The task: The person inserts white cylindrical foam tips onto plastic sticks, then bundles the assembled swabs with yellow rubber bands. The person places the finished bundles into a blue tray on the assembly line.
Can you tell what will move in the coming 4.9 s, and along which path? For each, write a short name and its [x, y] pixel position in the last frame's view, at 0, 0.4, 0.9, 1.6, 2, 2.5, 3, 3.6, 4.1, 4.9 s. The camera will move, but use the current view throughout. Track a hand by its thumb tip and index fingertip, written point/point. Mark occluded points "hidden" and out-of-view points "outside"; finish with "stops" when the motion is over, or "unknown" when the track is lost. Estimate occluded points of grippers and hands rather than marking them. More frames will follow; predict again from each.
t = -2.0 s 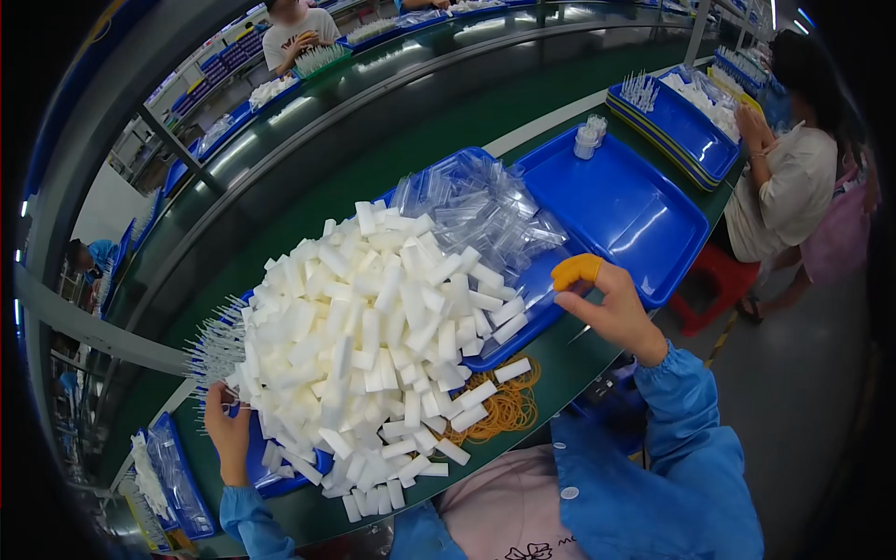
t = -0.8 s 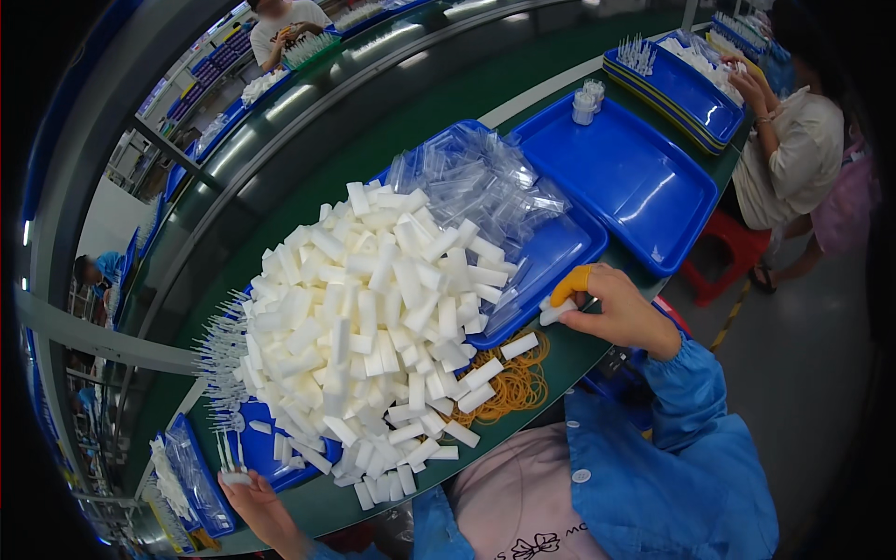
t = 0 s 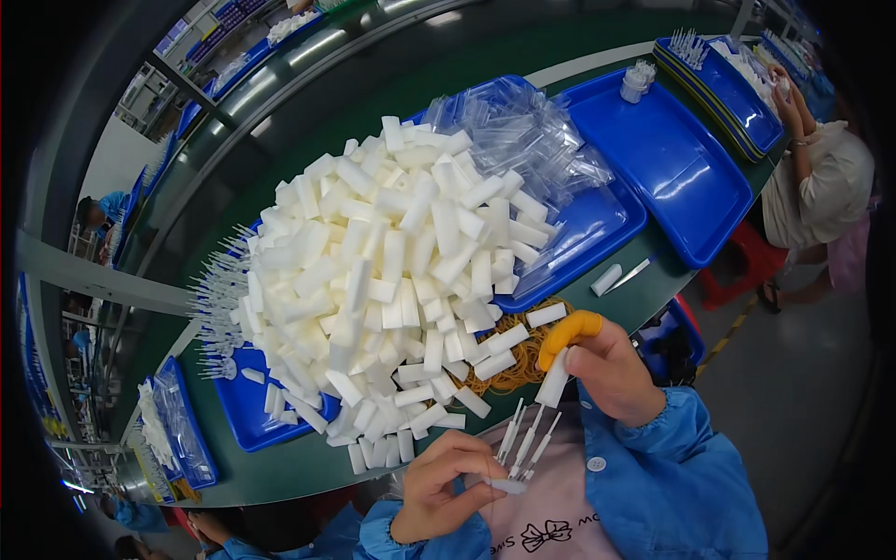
white pronged plastic stick holder: [519, 452] [519, 449] [509, 439] [495, 426] [522, 430] [525, 426] [506, 414] [499, 420] [526, 420] [523, 425]
white foam tip: [554, 379] [549, 386] [524, 439] [505, 428] [534, 433] hidden hidden hidden hidden hidden
white foam tip: [606, 279] [606, 279] [606, 279] [621, 282] [568, 363] [545, 416] [520, 413] [509, 420] [536, 420] hidden
white foam tip: [546, 315] [546, 315] [546, 315] [546, 315] [546, 315] [546, 315] [547, 316] [567, 305] [556, 361] [543, 416]
left hand: [504, 486]/[501, 468] [506, 482]/[504, 461] [508, 469]/[492, 449] [485, 458]/[475, 439] [506, 457]/[512, 445] [511, 456]/[517, 446] [495, 444]/[483, 421] [482, 453]/[478, 431] [508, 453]/[516, 443] [515, 460]/[503, 440]
right hand: [565, 357]/[551, 342] [559, 367]/[546, 354] [542, 423]/[530, 401] [634, 289]/[632, 274] [580, 343]/[566, 334] [552, 400]/[545, 386] [563, 326]/[562, 305] [579, 314]/[572, 298] [568, 332]/[551, 337] [550, 383]/[544, 371]

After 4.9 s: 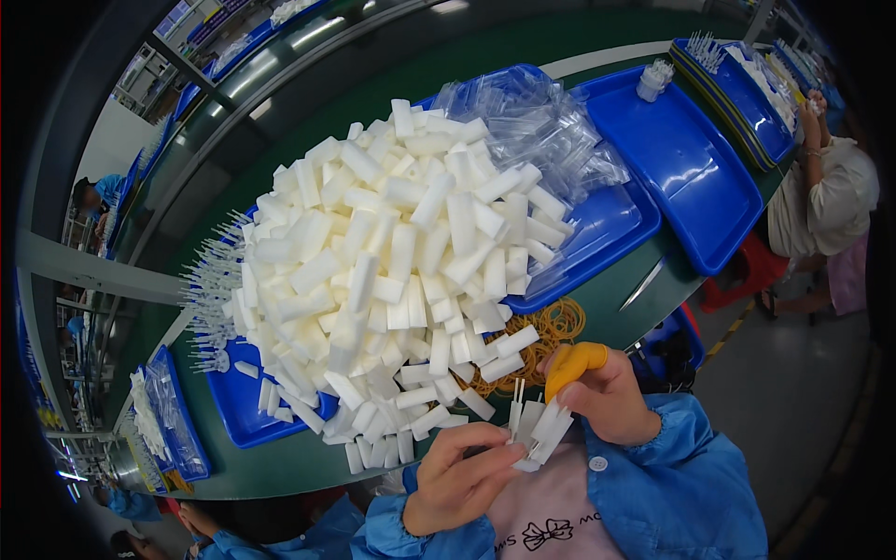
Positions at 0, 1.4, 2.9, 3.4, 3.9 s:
white pronged plastic stick holder: [531, 433] [497, 422] [519, 419] [521, 417] [522, 425]
white foam tip: [552, 424] [505, 421] hidden hidden hidden
white foam tip: [518, 340] [517, 341] [550, 363] [543, 378] [542, 417]
left hand: [520, 468]/[511, 449] [481, 450]/[479, 434] [498, 455]/[513, 445] [494, 462]/[522, 444] [500, 467]/[519, 459]
right hand: [561, 391]/[555, 378] [538, 346]/[531, 319] [563, 338]/[547, 339] [552, 360]/[532, 358] [555, 392]/[543, 383]

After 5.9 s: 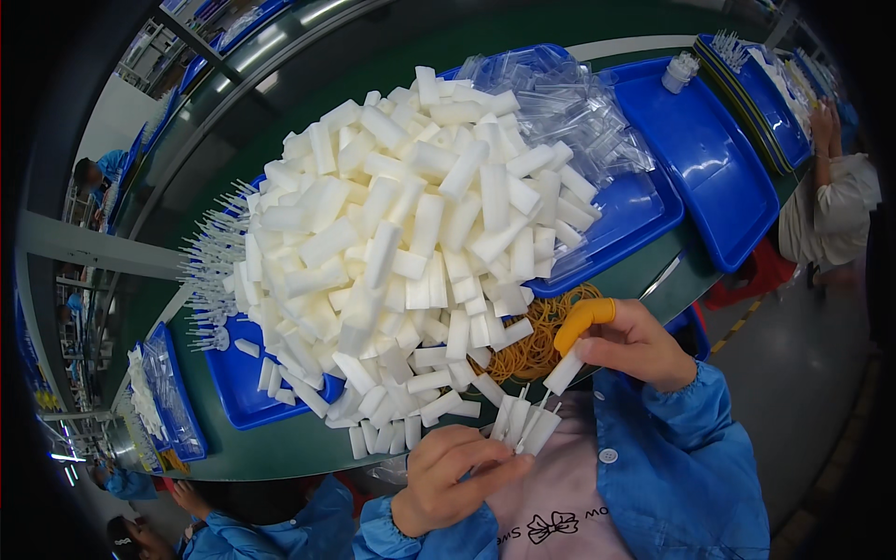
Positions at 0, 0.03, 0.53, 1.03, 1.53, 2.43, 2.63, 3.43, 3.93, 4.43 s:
white pronged plastic stick holder: [522, 426] [522, 426] [537, 427] [516, 431] [449, 434] [463, 420] [470, 417] [516, 423] [510, 426] [500, 424]
white foam tip: [564, 371] [565, 371] [551, 437] hidden hidden hidden hidden hidden hidden hidden
clear plastic sleeve: hidden hidden hidden hidden hidden [581, 269] [591, 289] [581, 390] [569, 404] [549, 409]
left hand: [495, 470]/[525, 460] [496, 470]/[526, 460] [515, 465]/[516, 445] [514, 464]/[472, 399] [391, 437]/[457, 373] [430, 436]/[455, 367] [469, 444]/[468, 376] [538, 453]/[506, 396] [532, 447]/[500, 406] [523, 449]/[503, 418]
right hand: [578, 350]/[561, 343] [578, 352]/[562, 344] [560, 423]/[553, 409] [603, 336]/[608, 311] [585, 278]/[591, 253] [587, 286]/[588, 253] [602, 294]/[605, 264] [601, 382]/[598, 360] [582, 400]/[577, 376] [565, 399]/[562, 377]

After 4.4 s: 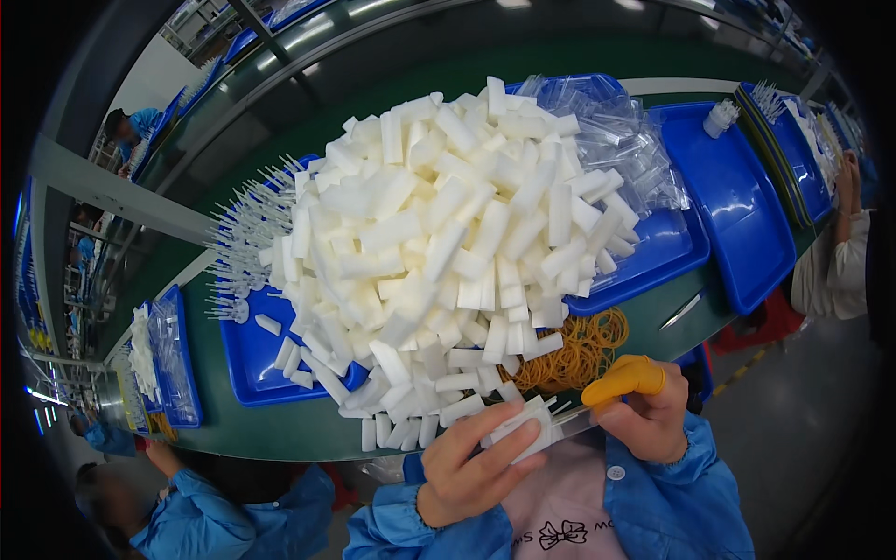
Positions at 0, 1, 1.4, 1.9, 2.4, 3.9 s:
white pronged plastic stick holder: [524, 430] [532, 419] [542, 432] [539, 430] [546, 431] [545, 416]
clear plastic sleeve: [574, 419] [589, 420] [560, 448] hidden hidden hidden
left hand: [540, 457]/[530, 423] [519, 462]/[496, 405] [528, 476]/[502, 431] [527, 467]/[502, 431] [538, 467]/[521, 428] [535, 457]/[517, 419]
right hand: [589, 410]/[590, 389] [605, 432]/[613, 403] [581, 457]/[593, 437] [573, 449]/[581, 409] [585, 447]/[588, 413] [641, 376]/[638, 352]

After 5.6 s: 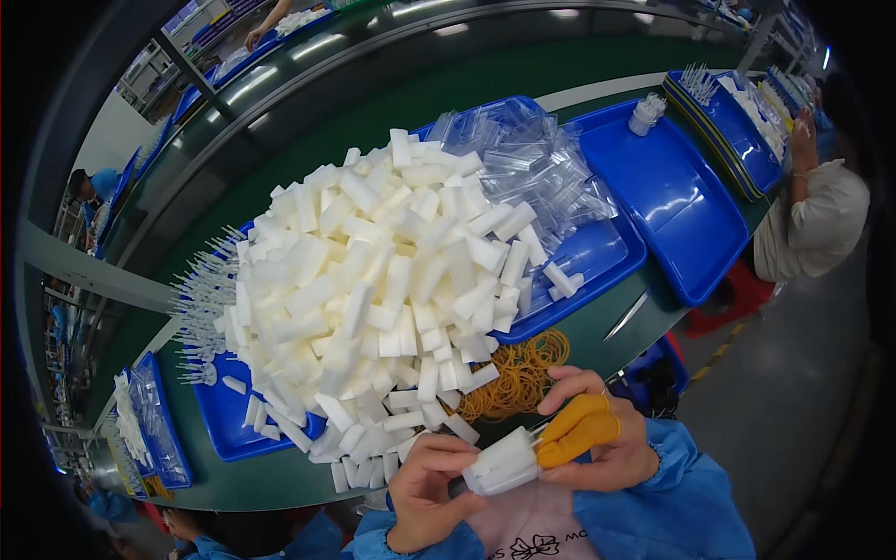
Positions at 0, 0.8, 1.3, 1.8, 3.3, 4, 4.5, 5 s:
white pronged plastic stick holder: [503, 463] [486, 450] [490, 446] [506, 440] [514, 438] [521, 449] [490, 443] [484, 440]
clear plastic sleeve: hidden [575, 249] [601, 253] [563, 403] [567, 419] [534, 454] hidden hidden
left hand: [492, 499]/[468, 457] [465, 482]/[446, 442] [468, 478]/[449, 438] [498, 479]/[469, 440] [491, 481]/[474, 422] [511, 487]/[484, 443] [479, 482]/[449, 440] [471, 479]/[444, 438]
right hand: [543, 472]/[549, 451] [581, 244]/[588, 252] [626, 242]/[621, 236] [593, 384]/[587, 357] [577, 423]/[587, 386] [553, 460]/[560, 429] [543, 316]/[551, 294] [568, 331]/[571, 299]

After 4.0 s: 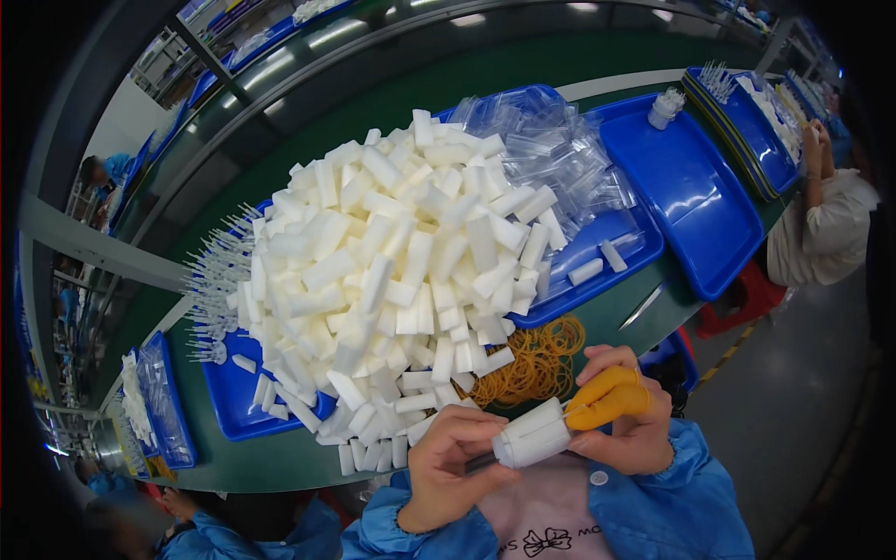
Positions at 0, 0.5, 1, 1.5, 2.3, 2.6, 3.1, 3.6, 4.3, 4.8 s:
white pronged plastic stick holder: [533, 434] [502, 427] [496, 424] [519, 427] [530, 431] [523, 406] [533, 454] [499, 421] [514, 416] [530, 419]
clear plastic sleeve: hidden hidden [571, 300] [580, 391] [570, 410] [576, 385] [549, 462] hidden hidden hidden
clear plastic sleeve: hidden hidden hidden hidden hidden hidden hidden [621, 240] [618, 331] [588, 382]
left hand: [521, 474]/[496, 427] [489, 467]/[461, 423] [481, 464]/[455, 421] [509, 472]/[476, 434] [523, 468]/[517, 424] [516, 453]/[492, 403] [522, 495]/[487, 445] [486, 463]/[456, 418] [508, 462]/[472, 424] [524, 463]/[492, 427]
right hand: [566, 447]/[574, 415] [558, 301]/[567, 280] [583, 317]/[587, 285] [612, 387]/[609, 330] [595, 416]/[590, 379] [592, 390]/[597, 353] [573, 476]/[585, 453] [627, 247]/[622, 233] [651, 330]/[646, 286] [608, 385]/[597, 339]

